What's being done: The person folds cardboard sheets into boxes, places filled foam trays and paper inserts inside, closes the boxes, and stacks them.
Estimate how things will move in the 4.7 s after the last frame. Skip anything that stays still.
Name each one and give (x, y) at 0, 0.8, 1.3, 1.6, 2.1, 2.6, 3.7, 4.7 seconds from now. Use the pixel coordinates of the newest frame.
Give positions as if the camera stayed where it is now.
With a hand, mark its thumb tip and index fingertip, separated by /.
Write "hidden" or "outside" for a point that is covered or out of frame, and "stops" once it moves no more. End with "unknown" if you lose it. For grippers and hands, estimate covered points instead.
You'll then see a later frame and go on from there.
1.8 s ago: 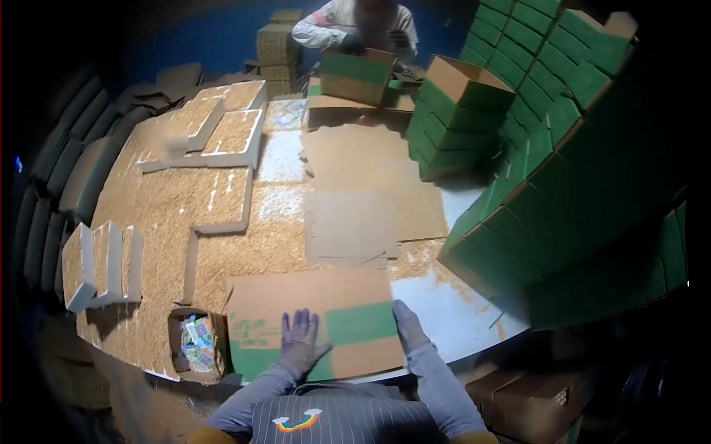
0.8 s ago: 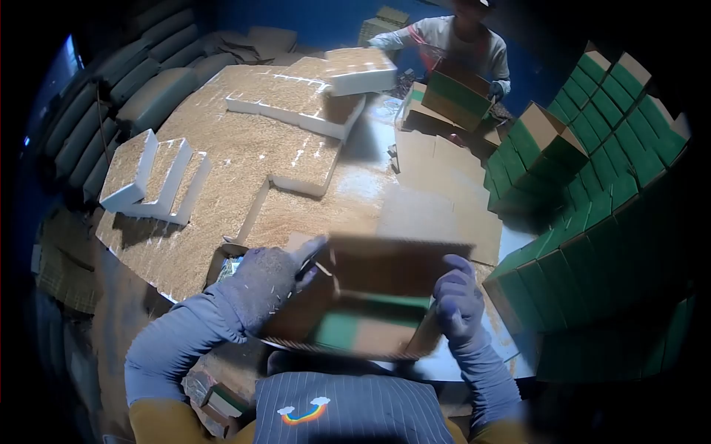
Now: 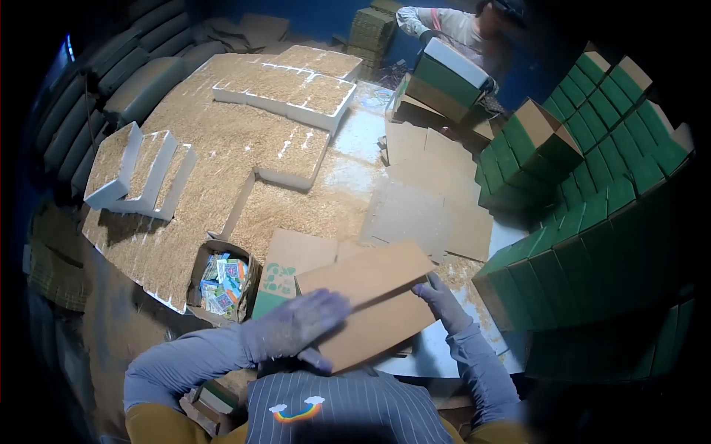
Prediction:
green and brown cardboard box: (367, 305) (364, 285) (366, 278) (364, 287) (370, 315) (360, 291) (360, 291) (351, 297)
white foam tray of sawdust: (291, 159) (292, 152) (297, 168) (258, 176) (400, 231) (364, 299) (349, 303) hidden
cardboard insert sheet: (404, 220) (404, 220) (404, 220) (404, 220) (404, 220) (404, 220) (434, 219) (348, 302)
left hand: (331, 342)/(349, 310) (290, 162)/(289, 178) (279, 178)/(248, 188) (223, 176)/(205, 170) (338, 226)/(326, 208) (315, 292)/(301, 258) (307, 289)/(311, 278) (317, 292)/(298, 269)
right hand: (416, 285)/(416, 265) (435, 282)/(432, 275) (433, 275)/(429, 271) (439, 273)/(430, 273) (436, 234)/(426, 238) (427, 239)/(417, 241) (455, 290)/(459, 276) (383, 307)/(397, 297)

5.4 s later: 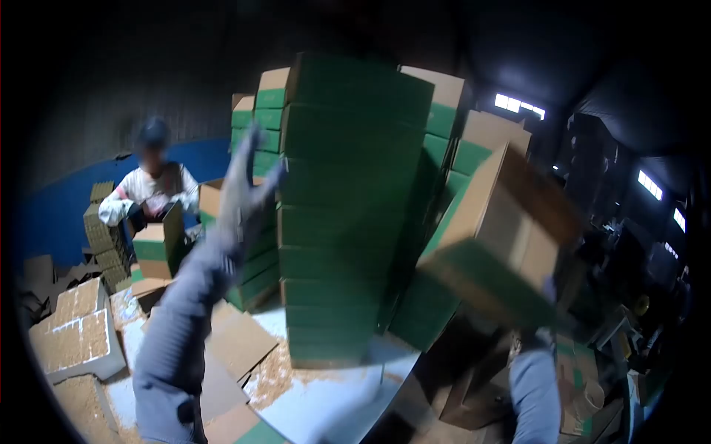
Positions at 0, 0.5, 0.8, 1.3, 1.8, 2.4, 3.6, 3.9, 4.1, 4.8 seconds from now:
green and brown cardboard box: (505, 239) (378, 45) (361, 45) hidden hidden hidden hidden (287, 82) stops
tall stack of green boxes: (344, 222) (346, 190) (344, 184) (318, 202) (303, 211) (303, 234) (306, 225) stops
green and brown cardboard box: (244, 427) (244, 427) (244, 427) (244, 427) (244, 427) (244, 427) outside outside outside outside
left hand: (281, 165)/(254, 123) (274, 96)/(273, 88) (279, 87)/(278, 83) (289, 68)/(285, 60) (306, 106)/(297, 96) (317, 132)/(308, 117) outside outside outside outside/(138, 426)
right hand: (536, 258)/(533, 234) (436, 78)/(449, 69) (407, 98)/(423, 88) (320, 331)/(325, 325) (323, 308)/(334, 306) (325, 320)/(327, 320) (249, 433)/(250, 429) (256, 416)/(249, 393) outside/(196, 425) outside

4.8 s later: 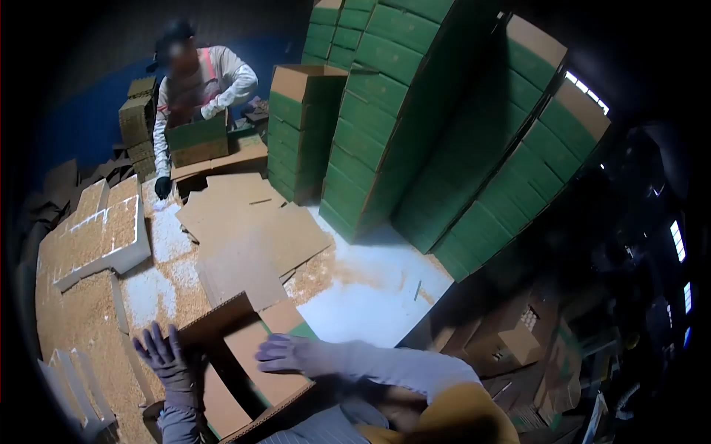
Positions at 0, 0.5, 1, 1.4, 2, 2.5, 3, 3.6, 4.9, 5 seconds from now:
white foam tray of sawdust: hidden hidden hidden hidden (125, 341) (238, 381) (249, 378) stops
cardboard insert sheet: hidden hidden hidden hidden hidden (232, 276) (232, 276) (225, 274) (216, 278) (211, 279)
small printed leaflet: hidden hidden hidden hidden hidden hidden hidden (161, 423) (188, 364) (203, 332)
left hand: (194, 351)/(168, 326) (220, 415)/(218, 396) (134, 426)/(122, 419) unknown
right hand: (290, 376)/(260, 369) (267, 340)/(267, 312) (268, 321)/(259, 315) (275, 306)/(269, 304) (266, 307)/(251, 303) (252, 313)/(252, 317) (278, 232)/(266, 215) (282, 253)/(273, 246) (256, 305)/(236, 304) (249, 310)/(228, 310)

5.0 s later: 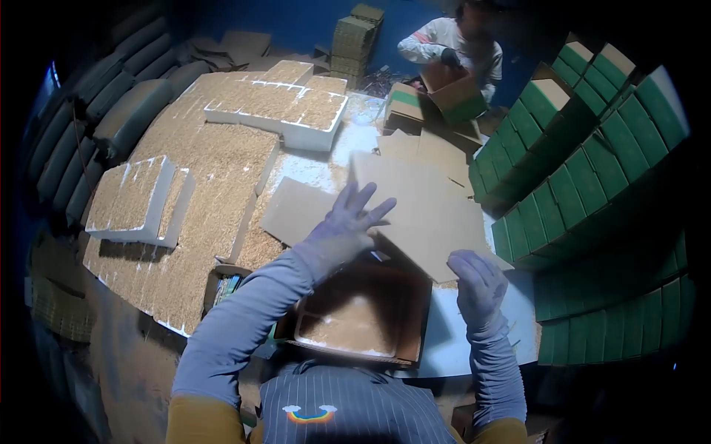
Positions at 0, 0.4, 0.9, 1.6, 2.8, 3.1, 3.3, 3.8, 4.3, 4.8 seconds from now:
green and brown cardboard box: (355, 313) (355, 313) (355, 313) (354, 310) (511, 323) stops
cardboard insert sheet: (433, 220) (509, 252) (358, 310) (512, 331) stops
small printed leaflet: (378, 254) (336, 211) hidden hidden hidden hidden hidden hidden hidden hidden
green and brown cardboard box: (286, 296) (286, 296) (286, 296) (286, 296) (355, 311) (374, 313) (371, 313) (393, 286) (379, 298) (368, 306)
cardboard insert sheet: (373, 212) (415, 232) (342, 216) stops
creased cardboard sheet: hidden (353, 196) (277, 181) stops
left hand: (365, 240)/(374, 237) (328, 218)/(333, 210) (320, 311)/(325, 297) (325, 307)/(297, 291) (301, 286)/(277, 272) (316, 293)/(294, 277) (338, 309)/(319, 298) (319, 268)/(314, 230) (324, 258)/(327, 231) (349, 266)/(367, 234)
right hand: (462, 271)/(454, 260) (508, 295)/(508, 276) (324, 349)/(320, 340) (384, 308)/(387, 305) (411, 313)/(417, 300) (454, 296)/(470, 295) (452, 306)/(473, 307) (463, 294)/(464, 279) (430, 314)/(430, 311) (415, 346)/(402, 321)

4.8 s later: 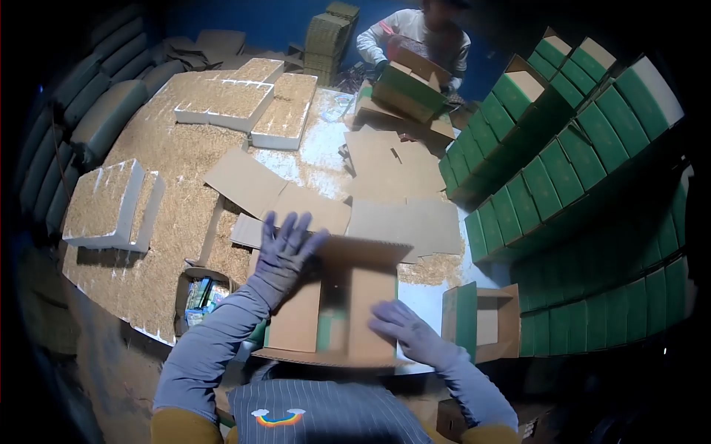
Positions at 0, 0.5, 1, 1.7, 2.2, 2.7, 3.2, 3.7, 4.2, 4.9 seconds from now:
green and brown cardboard box: (333, 305) (343, 294) (336, 308) (340, 307) (349, 327) (329, 313) (331, 302) stops
white foam tray of sawdust: (147, 297) (147, 297) (147, 297) (121, 323) (346, 239) (330, 315) (324, 307) stops
cardboard insert sheet: (314, 211) (314, 211) (314, 211) (314, 211) (314, 211) (314, 211) (303, 215) (305, 212) (411, 174) (391, 228)
creased cardboard sheet: (247, 182) (247, 182) (247, 182) (247, 182) (247, 182) (247, 182) (247, 182) (255, 168) (209, 177) (223, 227)
left hand: (314, 264)/(328, 232) (298, 313)/(315, 298) (153, 319)/(134, 318) (109, 355)/(110, 343) (269, 249)/(272, 227) (293, 305)/(274, 280) (254, 219)/(254, 194) (246, 188)/(258, 175) (187, 201)/(191, 170) (204, 324)/(200, 315)
right hand: (385, 345)/(369, 320) (403, 283)/(401, 266) (394, 274)/(385, 274) (396, 273)/(386, 276) (391, 264)/(384, 254) (388, 274)/(376, 275) (319, 217)/(332, 189) (330, 200)/(335, 197) (444, 178)/(445, 174) (439, 263)/(439, 249)

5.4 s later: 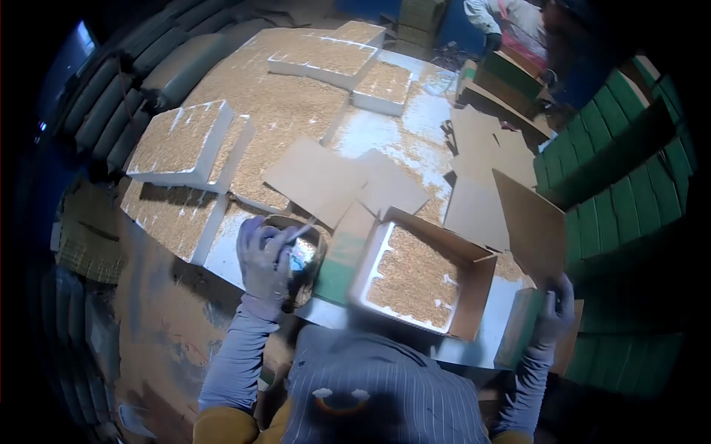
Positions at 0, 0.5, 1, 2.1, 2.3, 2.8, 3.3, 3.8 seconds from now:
green and brown cardboard box: (535, 333) (535, 333) (535, 333) (535, 333) (535, 333) (540, 319) (531, 348) (531, 345)
green and brown cardboard box: (424, 277) (424, 277) (424, 277) (413, 279) (477, 325) (550, 385) (555, 318) (553, 314)
cardboard insert sheet: (531, 228) (493, 232) (412, 278) (401, 283) (401, 283) (401, 283) (401, 283) hidden
small printed leaflet: (298, 232) (396, 296) hidden hidden hidden hidden hidden hidden
left hand: (290, 249)/(292, 233) (388, 281)/(373, 271) (332, 248)/(327, 238) (385, 265)/(366, 259) (454, 260)/(451, 261) (531, 301)/(533, 282) (509, 307)/(513, 293) (398, 334)/(404, 301)
right hand: (550, 290)/(556, 273) (524, 292)/(533, 276) (420, 321)/(417, 317) (453, 291)/(465, 275) (501, 349)/(499, 338) (542, 425)/(541, 411) (564, 352)/(561, 342) (475, 291)/(482, 288)

